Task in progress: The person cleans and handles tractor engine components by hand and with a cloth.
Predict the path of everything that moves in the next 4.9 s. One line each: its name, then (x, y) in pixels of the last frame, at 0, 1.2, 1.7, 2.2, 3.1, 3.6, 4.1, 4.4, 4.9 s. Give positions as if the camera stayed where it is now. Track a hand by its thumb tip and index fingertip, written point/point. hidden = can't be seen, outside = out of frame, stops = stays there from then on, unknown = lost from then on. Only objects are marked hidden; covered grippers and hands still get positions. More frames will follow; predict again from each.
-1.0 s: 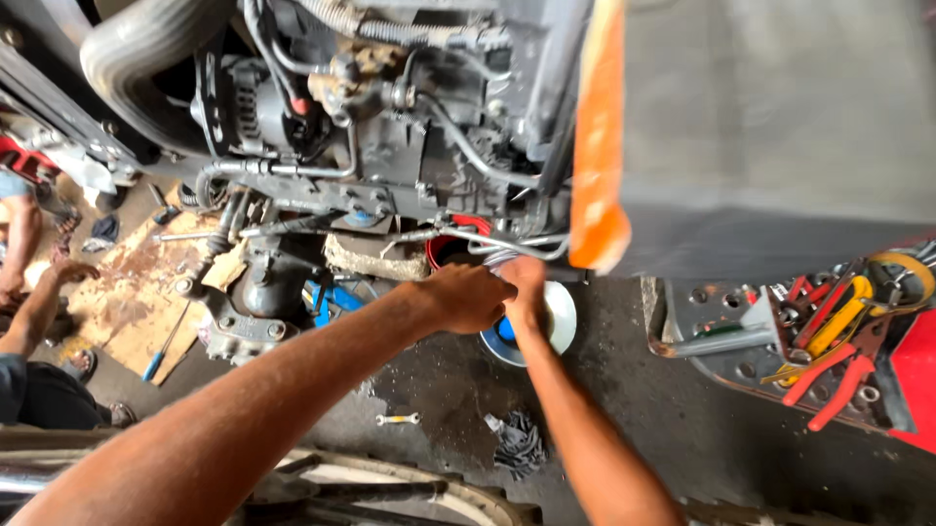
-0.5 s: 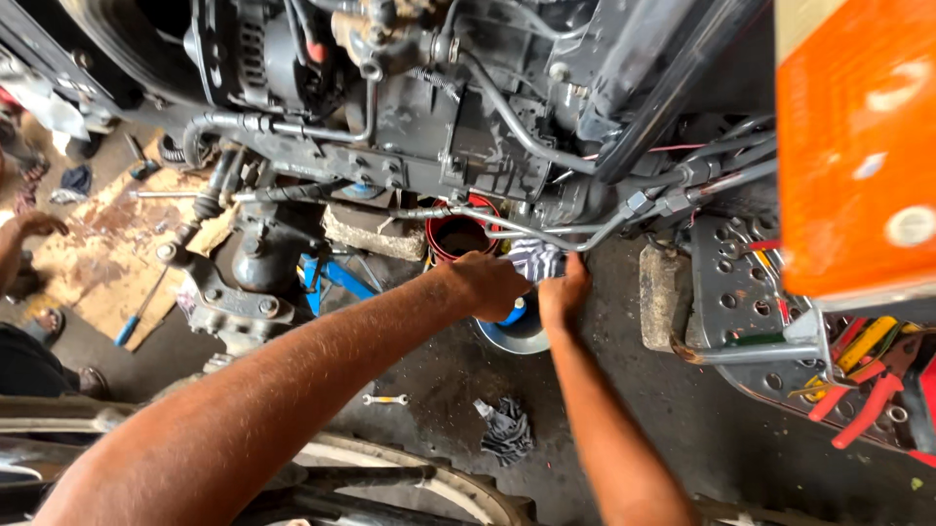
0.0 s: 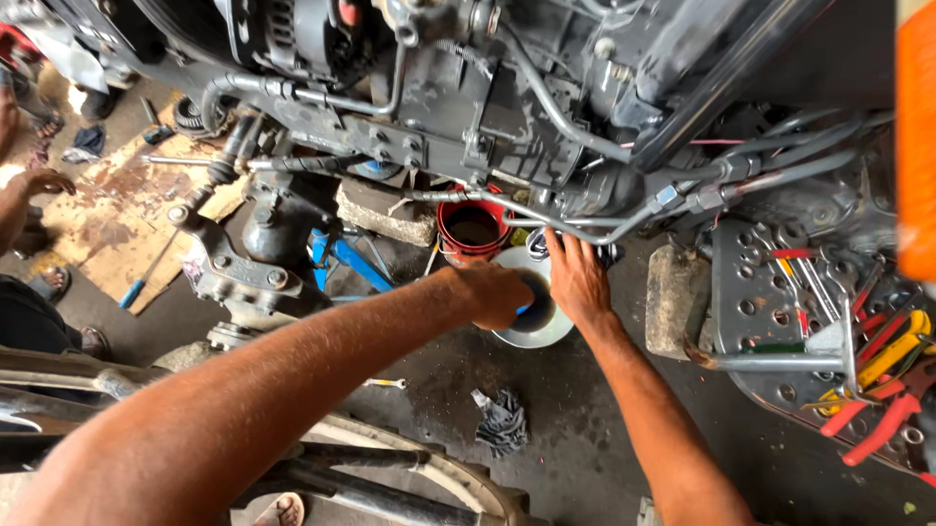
striped dark and white cloth: (556, 244) (525, 121) (518, 132) (510, 203) (475, 162) (628, 134) (620, 135) (609, 125) (627, 129)
left hand: (499, 316)/(517, 311) (444, 199)/(450, 187) (429, 215)/(441, 211) (466, 270)/(478, 244) (478, 186)/(500, 156) (594, 163)/(617, 86) (587, 148)/(611, 88) (578, 153)/(599, 95) (566, 171)/(631, 107)
right hand: (553, 261)/(545, 231) (513, 159)/(520, 105) (511, 192)/(486, 146) (513, 238)/(523, 210) (503, 189)/(485, 179) (532, 242)/(506, 230) (520, 319)/(491, 305) (492, 327)/(465, 316) (506, 371)/(480, 357)

